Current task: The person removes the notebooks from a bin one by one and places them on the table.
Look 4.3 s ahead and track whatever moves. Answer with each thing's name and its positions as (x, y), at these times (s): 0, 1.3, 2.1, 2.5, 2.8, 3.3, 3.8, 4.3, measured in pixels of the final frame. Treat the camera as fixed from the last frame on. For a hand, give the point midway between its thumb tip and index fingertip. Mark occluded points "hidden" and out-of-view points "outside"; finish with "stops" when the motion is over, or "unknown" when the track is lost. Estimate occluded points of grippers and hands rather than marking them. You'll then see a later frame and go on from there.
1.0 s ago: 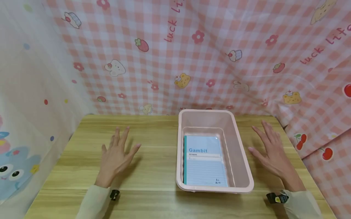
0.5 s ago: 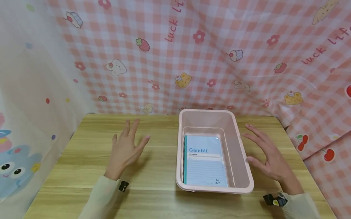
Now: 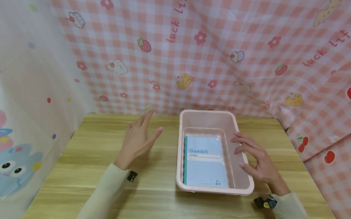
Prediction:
left hand: (158, 119) (210, 114) (221, 114) (217, 126) (219, 128) (220, 134) (215, 137) (216, 138)

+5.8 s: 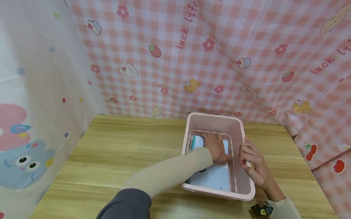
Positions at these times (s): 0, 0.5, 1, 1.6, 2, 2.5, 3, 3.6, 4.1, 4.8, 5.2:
light blue Gambit notebook: (210, 163) (210, 162) (210, 155) (217, 136) (217, 126) (204, 113) (183, 112) (163, 120) (160, 130) (159, 142) (158, 146)
left hand: (222, 145) (224, 143) (225, 133) (228, 113) (228, 102) (210, 84) (189, 84) (168, 93) (170, 107) (174, 121) (173, 125)

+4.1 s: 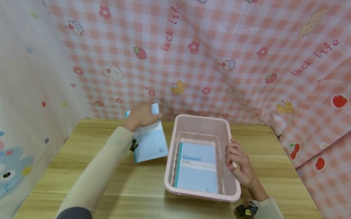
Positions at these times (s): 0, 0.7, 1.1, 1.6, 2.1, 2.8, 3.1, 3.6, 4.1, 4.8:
light blue Gambit notebook: (146, 133) (147, 145) (146, 149) (148, 148) stops
left hand: (157, 109) (162, 123) (161, 127) (164, 127) (166, 128) (168, 115) (172, 112) (186, 109) (205, 108) (219, 123)

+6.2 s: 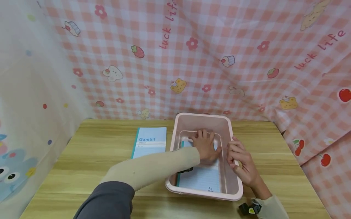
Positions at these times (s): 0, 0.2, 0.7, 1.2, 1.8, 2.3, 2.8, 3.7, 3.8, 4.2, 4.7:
light blue Gambit notebook: (199, 167) (199, 167) (199, 166) (199, 164) (199, 163) (199, 163) (200, 162) (205, 148) (204, 145) (201, 135) (197, 122)
left hand: (214, 138) (214, 139) (214, 143) (214, 143) (212, 143) (212, 143) (213, 142) (214, 123) (213, 120) (212, 107) (202, 93)

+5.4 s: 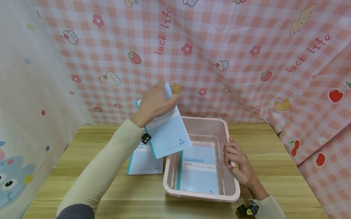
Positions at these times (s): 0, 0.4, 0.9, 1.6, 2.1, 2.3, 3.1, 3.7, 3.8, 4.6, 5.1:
light blue Gambit notebook: (163, 123) (150, 130) (134, 138) (118, 150) (115, 151) (114, 152) stops
left hand: (171, 95) (158, 103) (147, 114) (138, 127) (134, 132) (134, 132) (137, 127) (149, 120) (152, 119) (179, 114) (201, 111)

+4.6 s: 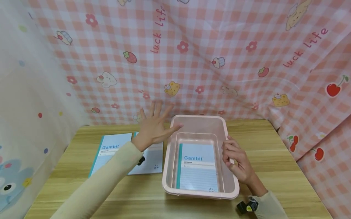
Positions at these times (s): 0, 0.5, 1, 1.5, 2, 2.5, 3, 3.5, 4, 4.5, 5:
left hand: (177, 113) (199, 109) (217, 120) (213, 128) (213, 134) (211, 140) (210, 142) (209, 141) (211, 139) (209, 142) (207, 143)

